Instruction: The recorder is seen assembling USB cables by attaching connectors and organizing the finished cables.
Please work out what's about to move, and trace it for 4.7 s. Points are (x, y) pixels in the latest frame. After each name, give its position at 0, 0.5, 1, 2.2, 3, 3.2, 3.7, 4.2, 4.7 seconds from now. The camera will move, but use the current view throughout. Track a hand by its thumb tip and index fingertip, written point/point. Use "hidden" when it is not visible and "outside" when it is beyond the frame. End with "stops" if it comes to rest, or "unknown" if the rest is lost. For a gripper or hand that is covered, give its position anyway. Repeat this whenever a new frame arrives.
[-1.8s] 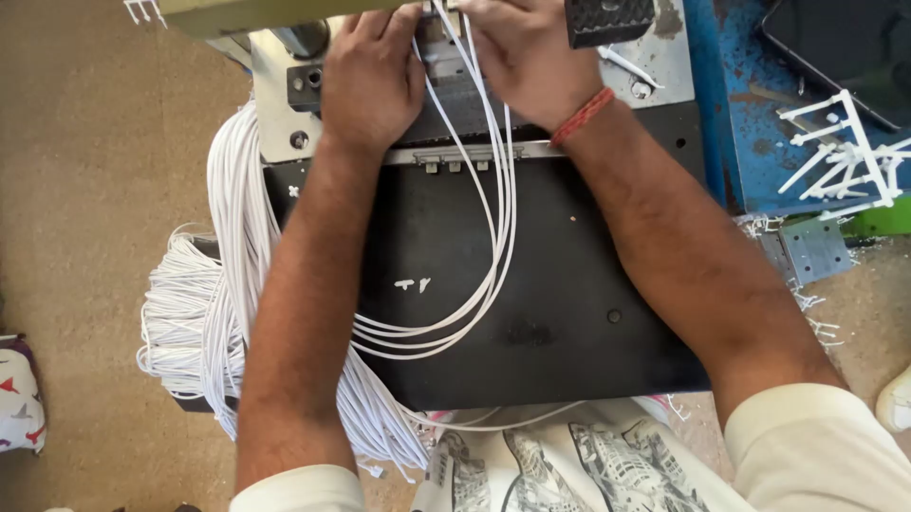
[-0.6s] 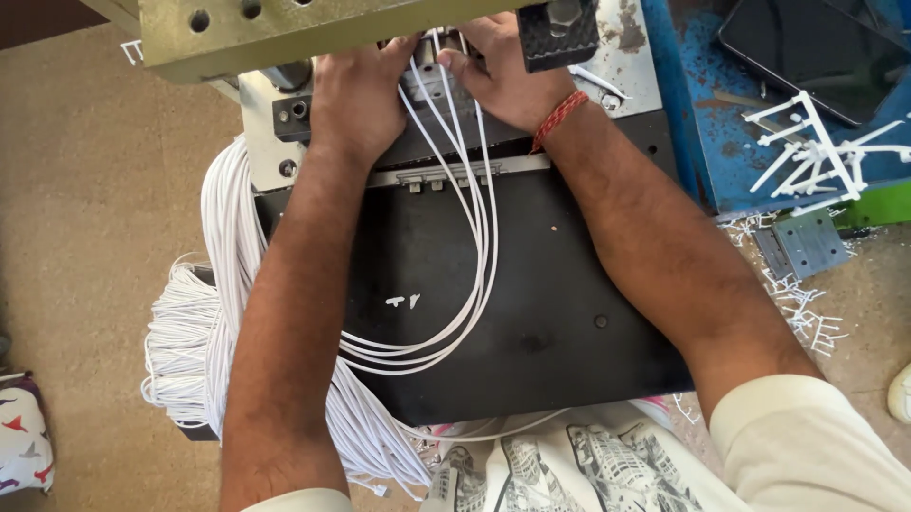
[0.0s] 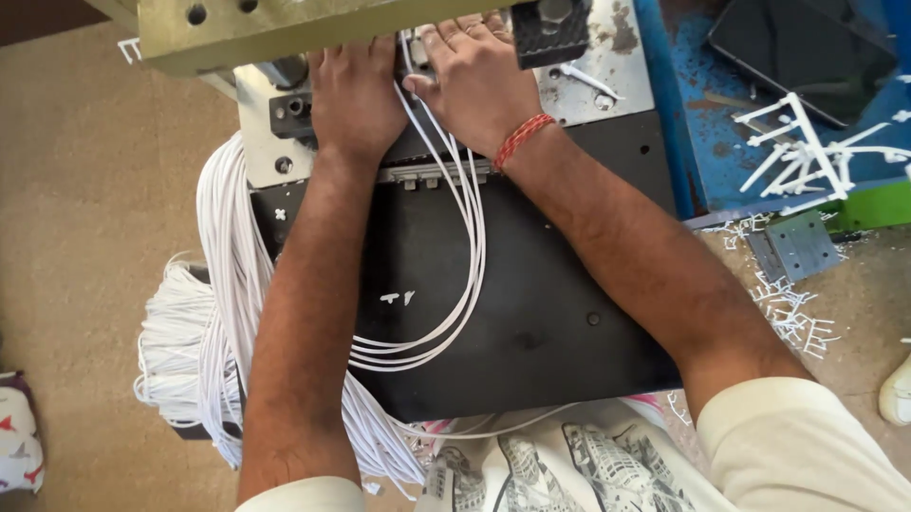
pair of white USB cables: (491, 432) (491, 432) (491, 432) (491, 432) (491, 432) (491, 432) (491, 432) (491, 432) (463, 459)
left hand: (401, 68)/(390, 16) (404, 66)/(398, 24) (406, 77)/(407, 27) outside (295, 187)/(247, 137) (160, 411)/(126, 395) (325, 405)/(299, 385) (303, 399)/(287, 381) (355, 479)/(356, 466)
right hand: (408, 82)/(430, 22) (407, 99)/(432, 28) (452, 75)/(480, 81) (463, 38)/(481, 67) (468, 69)/(485, 91) (604, 244)/(588, 222) (628, 369)/(656, 317) (652, 371)/(653, 352) (522, 434)/(514, 419)

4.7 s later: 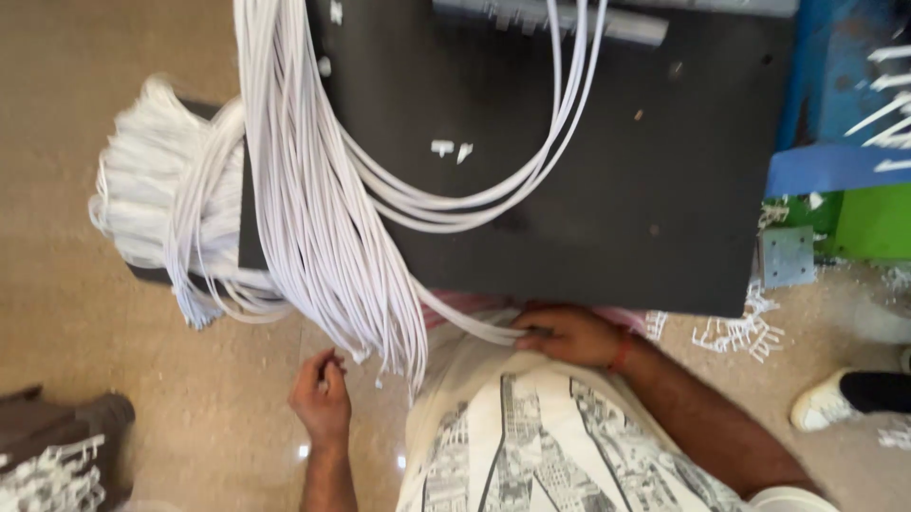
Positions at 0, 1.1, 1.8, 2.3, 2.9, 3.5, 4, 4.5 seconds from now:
metal jig bar with connector pegs: (548, 17) (548, 17) (548, 17) (636, 42) (687, 79) (703, 91) (700, 81) (690, 86)
pair of white USB cables: (491, 333) (695, 274) (672, 295) (612, 298) (646, 282) (651, 291) (642, 292) (641, 288)
left hand: (324, 363)/(327, 351) (634, 309)/(627, 250) (653, 141)/(690, 87) (518, 71)/(529, 33) (589, 80)/(585, 78) (620, 153)/(626, 113) stops
right hand: (521, 344)/(512, 331) (700, 205)/(674, 165) (676, 186)/(649, 173) (651, 187)/(662, 163) (710, 161)/(694, 167) (663, 159)/(656, 186) (657, 155)/(652, 185) (651, 151)/(646, 179)

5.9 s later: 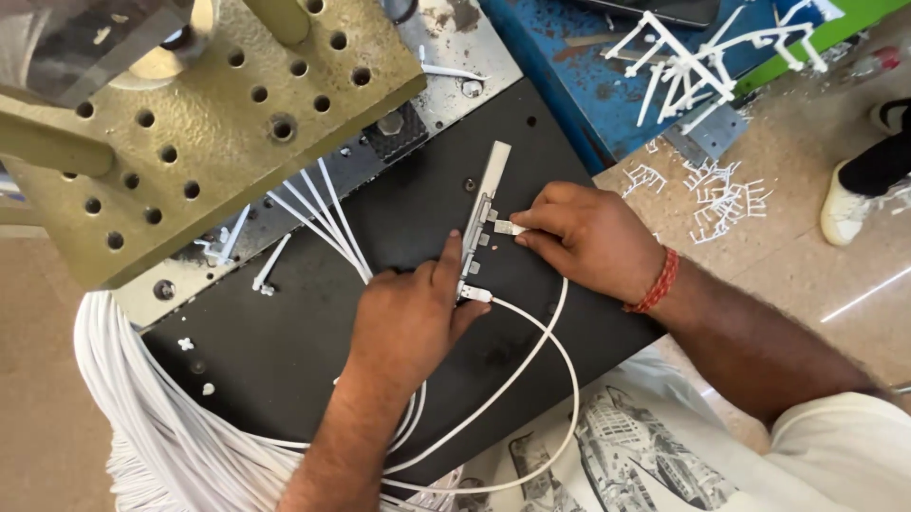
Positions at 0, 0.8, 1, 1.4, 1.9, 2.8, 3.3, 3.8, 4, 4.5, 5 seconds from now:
metal jig bar with connector pegs: (481, 216) (487, 221) (486, 223) (488, 227) (471, 244) (471, 244) (471, 244) (464, 231) (466, 238) (458, 249) (446, 294)
left hand: (482, 313)/(452, 240) (487, 315)/(463, 243) (491, 314)/(462, 241) (494, 316)/(464, 242) (499, 330)/(462, 250) (551, 443)/(523, 374) outside (453, 290)/(444, 285) (459, 290)/(452, 277) (446, 293)/(443, 275) (450, 297)/(444, 272)
right hand: (523, 240)/(516, 220) (504, 262)/(505, 245) (502, 244)/(508, 238) (519, 229)/(525, 230) (524, 216)/(529, 222) (518, 200)/(523, 212) (514, 217)/(521, 227) (515, 194)/(526, 208) (522, 196)/(526, 211) (520, 198)/(520, 215) (389, 275)/(400, 263)

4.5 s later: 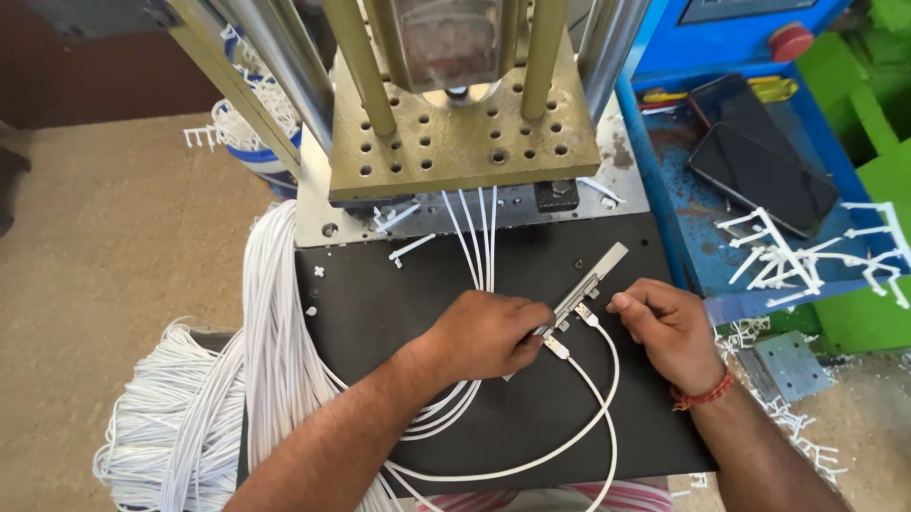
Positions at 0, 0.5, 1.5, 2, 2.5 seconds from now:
metal jig bar with connector pegs: (572, 302) (544, 334) (552, 318) (542, 324) (541, 325)
bunch of four white USB cables: (484, 282) (484, 282) (484, 282) (496, 272) (501, 273)
right hand: (620, 300)/(613, 315) (525, 288)/(536, 284) (495, 164)/(504, 125) (491, 81)/(489, 72) (521, 64)/(516, 71)

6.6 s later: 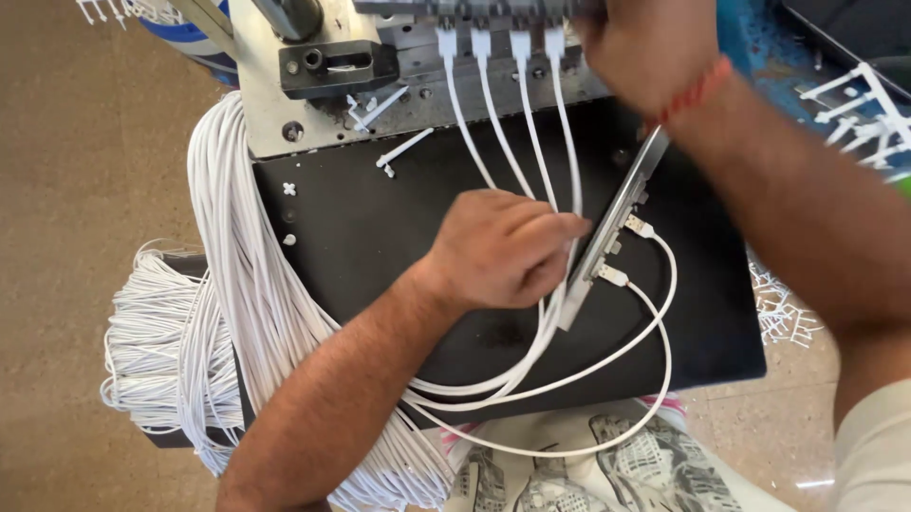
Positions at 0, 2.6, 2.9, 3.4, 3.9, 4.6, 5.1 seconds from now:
metal jig bar with connector pegs: (615, 225) (580, 319) (534, 244) outside outside outside (438, 11)
pair of white USB cables: (648, 348) (647, 434) (632, 446) (465, 283) (482, 255) (479, 263) (486, 274)

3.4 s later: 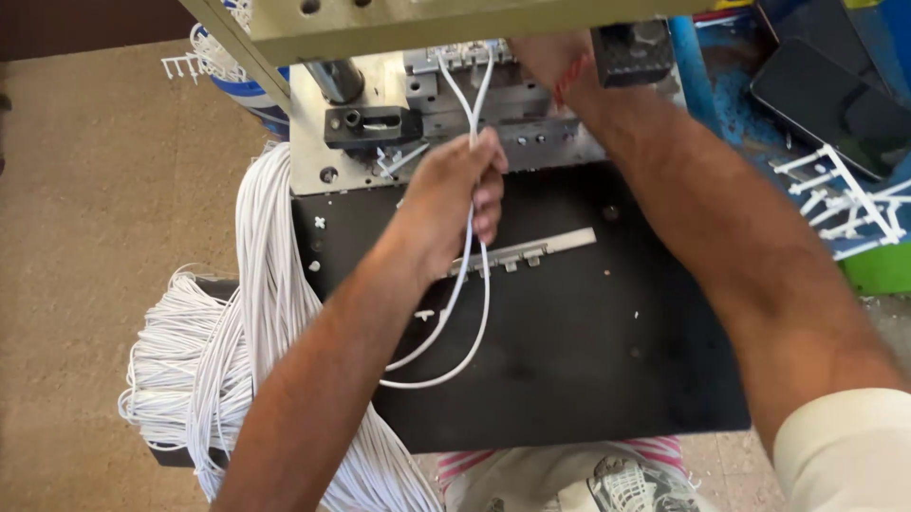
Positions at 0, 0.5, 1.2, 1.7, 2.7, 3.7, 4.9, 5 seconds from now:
metal jig bar with connector pegs: (477, 55) (472, 58) (465, 62) (458, 73) (471, 52) hidden hidden hidden
pair of white USB cables: (464, 306) (480, 278) (477, 288) (484, 298) (490, 308) stops
left hand: (488, 141)/(494, 174) (478, 121)/(497, 144) (451, 116)/(431, 67) (458, 121)/(440, 63) outside/(306, 494) (267, 352)/(242, 325) (502, 346)/(481, 296) (540, 339)/(518, 298)

